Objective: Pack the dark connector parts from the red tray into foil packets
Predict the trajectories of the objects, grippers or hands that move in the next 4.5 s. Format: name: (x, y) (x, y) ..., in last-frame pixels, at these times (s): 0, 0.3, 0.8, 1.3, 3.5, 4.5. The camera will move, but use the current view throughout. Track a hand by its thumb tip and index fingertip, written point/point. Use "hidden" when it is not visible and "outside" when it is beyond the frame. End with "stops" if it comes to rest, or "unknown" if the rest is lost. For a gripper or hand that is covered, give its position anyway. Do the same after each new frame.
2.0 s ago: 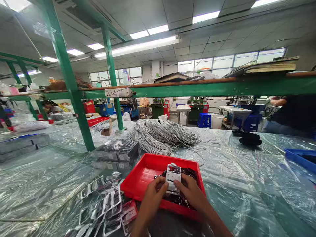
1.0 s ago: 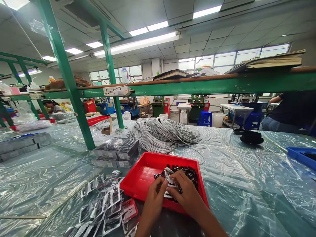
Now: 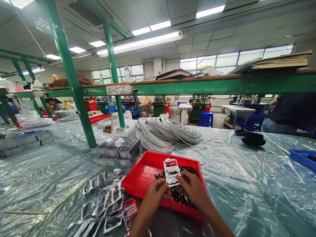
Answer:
left hand: (171, 181)/(171, 185) (170, 183)/(171, 188) (169, 183)/(171, 188) (170, 183)/(165, 190) outside outside
right hand: (175, 175)/(176, 182) (175, 176)/(174, 185) (174, 179)/(174, 187) (169, 188)/(173, 183) outside outside

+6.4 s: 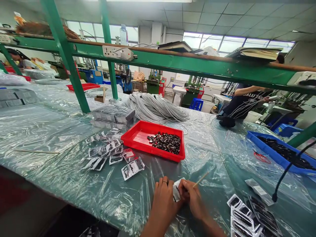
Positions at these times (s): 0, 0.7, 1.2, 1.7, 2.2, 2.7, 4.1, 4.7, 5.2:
foil blister packet: (178, 190) (180, 192) (174, 185) (164, 148) (168, 135) (165, 135) (172, 135) (169, 136) (166, 133)
thin wooden stick: (198, 182) (194, 168) (205, 173) (194, 154) stops
left hand: (180, 195)/(175, 187) (183, 194)/(178, 180) (178, 197)/(173, 179) (161, 141)/(159, 141) (172, 125)/(169, 131) (168, 126)/(165, 131) (172, 130)/(171, 134) (171, 129)/(170, 134) (166, 129)/(162, 133)
right hand: (184, 179)/(184, 194) (182, 167)/(183, 179) (200, 173)/(201, 176) (167, 137)/(167, 144) (171, 128)/(169, 130) (177, 127)/(174, 131) (173, 129)/(171, 136) (168, 132)/(172, 134) (174, 133)/(173, 135)

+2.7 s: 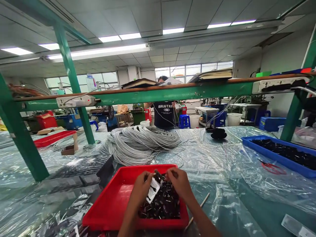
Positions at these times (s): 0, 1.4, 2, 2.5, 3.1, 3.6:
foil blister packet: (154, 188) (162, 186) (158, 189) (154, 183) (161, 175) (158, 174)
left hand: (154, 172)/(153, 180) (160, 178)/(160, 183) (159, 176)/(159, 183) (154, 175)/(150, 183) (156, 177)/(157, 184) (158, 174)/(155, 182)
right hand: (167, 169)/(165, 175) (162, 174)/(162, 184) (156, 183)/(162, 183) (166, 177)/(165, 181) (162, 173)/(161, 181) (160, 176)/(165, 174)

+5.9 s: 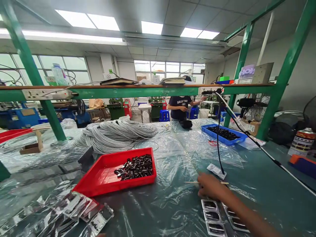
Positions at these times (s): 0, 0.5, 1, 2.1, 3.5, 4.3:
foil blister packet: (213, 217) (155, 216) (157, 212) (155, 211) (147, 216) (154, 212)
thin wooden stick: (202, 182) (186, 184) (163, 186) (169, 181) (153, 190) (157, 181)
right hand: (201, 193)/(201, 188) (174, 207)/(168, 210) (159, 178)/(156, 192) (171, 172)/(172, 187) (147, 191)/(156, 205) (150, 181)/(158, 193)

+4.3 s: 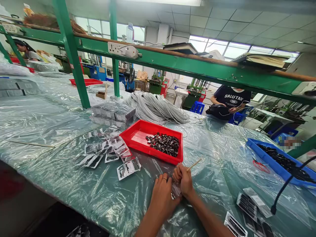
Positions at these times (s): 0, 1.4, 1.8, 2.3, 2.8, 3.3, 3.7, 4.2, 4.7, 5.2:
foil blister packet: (176, 190) (182, 186) (173, 169) (166, 134) (165, 136) (171, 129) (170, 131) (168, 135) stops
thin wooden stick: (191, 167) (209, 177) hidden hidden hidden hidden hidden hidden hidden hidden
left hand: (178, 197)/(173, 182) (182, 193)/(177, 181) (171, 163)/(170, 162) (167, 128)/(162, 133) (164, 129)/(162, 133) (168, 128)/(165, 134) (169, 129)/(166, 134) (169, 133)/(166, 138) (168, 131)/(163, 136) (168, 132)/(163, 137)
right hand: (179, 162)/(182, 176) (196, 171)/(200, 187) (182, 170)/(179, 167) (166, 130)/(164, 132) (173, 133)/(171, 135) (173, 129)/(171, 134) (170, 131)/(168, 136) (165, 135)/(169, 138) (166, 135)/(168, 136) (171, 138)/(168, 138)

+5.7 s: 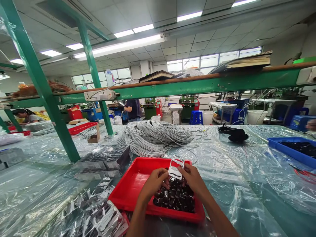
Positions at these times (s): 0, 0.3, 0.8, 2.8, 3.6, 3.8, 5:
right hand: (177, 167)/(178, 173) (176, 167)/(176, 172) (176, 168)/(176, 176) outside outside outside outside

